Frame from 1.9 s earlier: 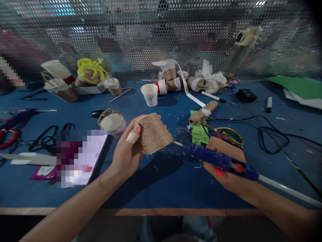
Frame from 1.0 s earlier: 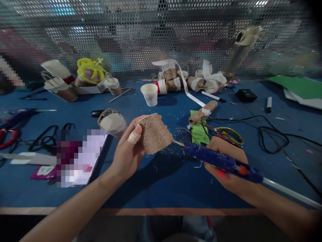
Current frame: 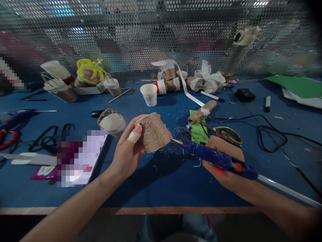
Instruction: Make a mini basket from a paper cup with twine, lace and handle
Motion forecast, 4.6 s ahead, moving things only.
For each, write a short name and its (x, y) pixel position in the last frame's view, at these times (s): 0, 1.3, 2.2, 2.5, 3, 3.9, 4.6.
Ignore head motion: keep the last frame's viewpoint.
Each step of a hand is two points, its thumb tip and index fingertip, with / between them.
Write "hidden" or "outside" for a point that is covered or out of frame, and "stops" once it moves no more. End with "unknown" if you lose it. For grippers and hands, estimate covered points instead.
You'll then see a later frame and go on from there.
blue hot glue gun: (217, 159) (216, 157) (212, 155) (212, 154) (219, 159) (219, 166) (216, 167)
left hand: (140, 123)/(150, 117) (141, 124)/(148, 117) (141, 124)/(149, 118) (142, 124)/(149, 119) (139, 122)/(156, 119) (147, 132)/(156, 120) (146, 132)/(153, 117)
right hand: (202, 155)/(215, 165) (203, 153)/(215, 163) (202, 153)/(213, 162) (203, 153)/(213, 162) (204, 156)/(215, 164) (202, 164)/(213, 169) (200, 164)/(212, 168)

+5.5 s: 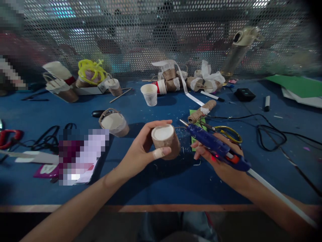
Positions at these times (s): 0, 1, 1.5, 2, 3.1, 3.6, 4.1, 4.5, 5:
twine-wrapped paper cup: (166, 141) (167, 141) (161, 137) (159, 131) (161, 127) (163, 134) (170, 144) (158, 148) (161, 149)
blue hot glue gun: (215, 145) (216, 136) (205, 140) (191, 144) (179, 138) stops
white lace strip: (205, 110) (205, 110) (205, 110) (205, 110) (200, 89) (182, 99) (193, 139) (200, 149) (191, 164)
left hand: (170, 151)/(167, 128) (166, 142)/(164, 128) (149, 124)/(159, 122) (143, 127)/(155, 123) (151, 131)/(154, 121) (164, 141)/(167, 125) (171, 160)/(168, 132) (165, 147)/(166, 130) (161, 150)/(171, 143)
right hand: (197, 150)/(200, 148) (200, 139)/(210, 145) (198, 144)/(201, 142) (196, 150)/(186, 139) (201, 78)/(203, 80) (219, 111)/(221, 96) (228, 124)/(233, 122) (233, 137)/(224, 140) (239, 171)/(226, 168)

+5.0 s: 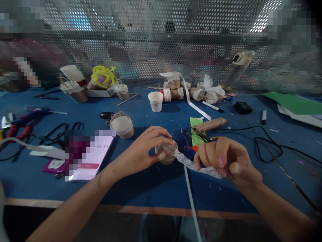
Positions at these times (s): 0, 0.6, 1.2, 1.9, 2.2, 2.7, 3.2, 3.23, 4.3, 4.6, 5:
twine-wrapped paper cup: (166, 152) (167, 152) (166, 152) (166, 153) (166, 153) (166, 153) (167, 152) (167, 152) (167, 152) (168, 152) (166, 168)
white lace strip: (195, 166) (186, 169) (179, 160) (169, 168) (168, 164) (168, 163) (167, 162) (167, 162) (168, 161) (168, 161) (171, 166)
left hand: (165, 153)/(175, 146) (171, 154)/(170, 154) (169, 150)/(170, 153) (156, 170)/(157, 171) (157, 167)/(164, 160) (157, 167)/(165, 161) (156, 164)/(163, 161) (156, 164)/(163, 161) (158, 163)/(164, 160) (157, 160)/(162, 161) (164, 169)/(161, 168)
right hand: (237, 171)/(226, 169) (210, 164)/(203, 173) (179, 159)/(185, 157) (178, 171)/(180, 169) (177, 168)/(174, 157) (177, 166)/(172, 158) (178, 163)/(172, 158) (178, 163)/(173, 158) (178, 162)/(173, 158) (178, 161)/(174, 157) (185, 167)/(177, 160)

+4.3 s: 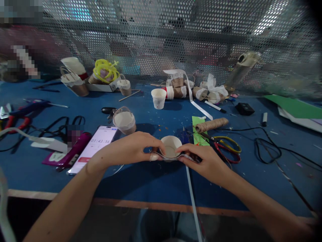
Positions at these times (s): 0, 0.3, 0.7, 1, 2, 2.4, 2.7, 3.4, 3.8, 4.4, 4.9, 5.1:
twine-wrapped paper cup: (171, 149) (171, 149) (170, 164) (177, 174) (188, 178) (196, 180) (198, 181) (201, 185) (203, 188) (207, 189) (209, 196) (209, 196)
white lace strip: (171, 158) (171, 158) (175, 163) (178, 167) (183, 163) (189, 164) (191, 166) (192, 168) (193, 171) (199, 172) (202, 181) (202, 180)
left hand: (160, 159)/(166, 157) (160, 157)/(164, 158) (167, 165)/(164, 165) (171, 167)/(167, 166) (177, 163)/(180, 158) (175, 165)/(181, 162) (178, 171)/(184, 166) (181, 180)/(185, 173) (181, 185)/(184, 178) (182, 179)/(188, 181) (182, 179)/(186, 183) (184, 181)/(183, 185)
right hand: (180, 159)/(176, 155) (181, 158)/(176, 154) (188, 164)/(180, 157) (200, 173)/(190, 154) (193, 163)/(199, 172) (200, 155)/(206, 169) (203, 154)/(207, 168) (205, 154)/(207, 168) (204, 154)/(207, 169) (213, 156)/(214, 169) (215, 162)/(216, 174) (214, 161)/(215, 174)

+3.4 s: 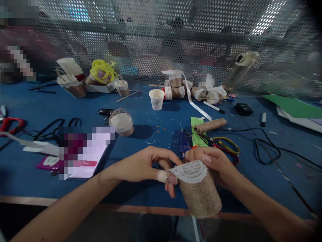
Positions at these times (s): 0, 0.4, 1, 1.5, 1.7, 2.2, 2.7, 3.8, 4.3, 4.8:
twine-wrapped paper cup: (199, 190) (201, 193) (205, 195) (207, 204) (208, 203) (198, 184) (202, 192) (228, 218) (230, 205) (219, 198)
white lace strip: (190, 172) (191, 175) (197, 176) (199, 185) (199, 185) (193, 169) (195, 177) hidden (191, 174) (186, 173)
left hand: (179, 185)/(183, 177) (178, 189)/(181, 183) (179, 183)/(186, 185) (179, 184)/(183, 188) (181, 185)/(181, 190) (183, 170)/(179, 174) (184, 169)/(186, 171) (193, 209)/(208, 194) (185, 175)/(183, 167) (182, 178)/(184, 172)
right hand: (203, 157)/(206, 172) (202, 157)/(205, 172) (211, 159)/(212, 173) (213, 165)/(215, 178) (212, 165)/(213, 177) (207, 162)/(193, 151) (192, 178)/(190, 166) outside/(248, 208) (268, 208)/(260, 180) (246, 203)/(245, 175)

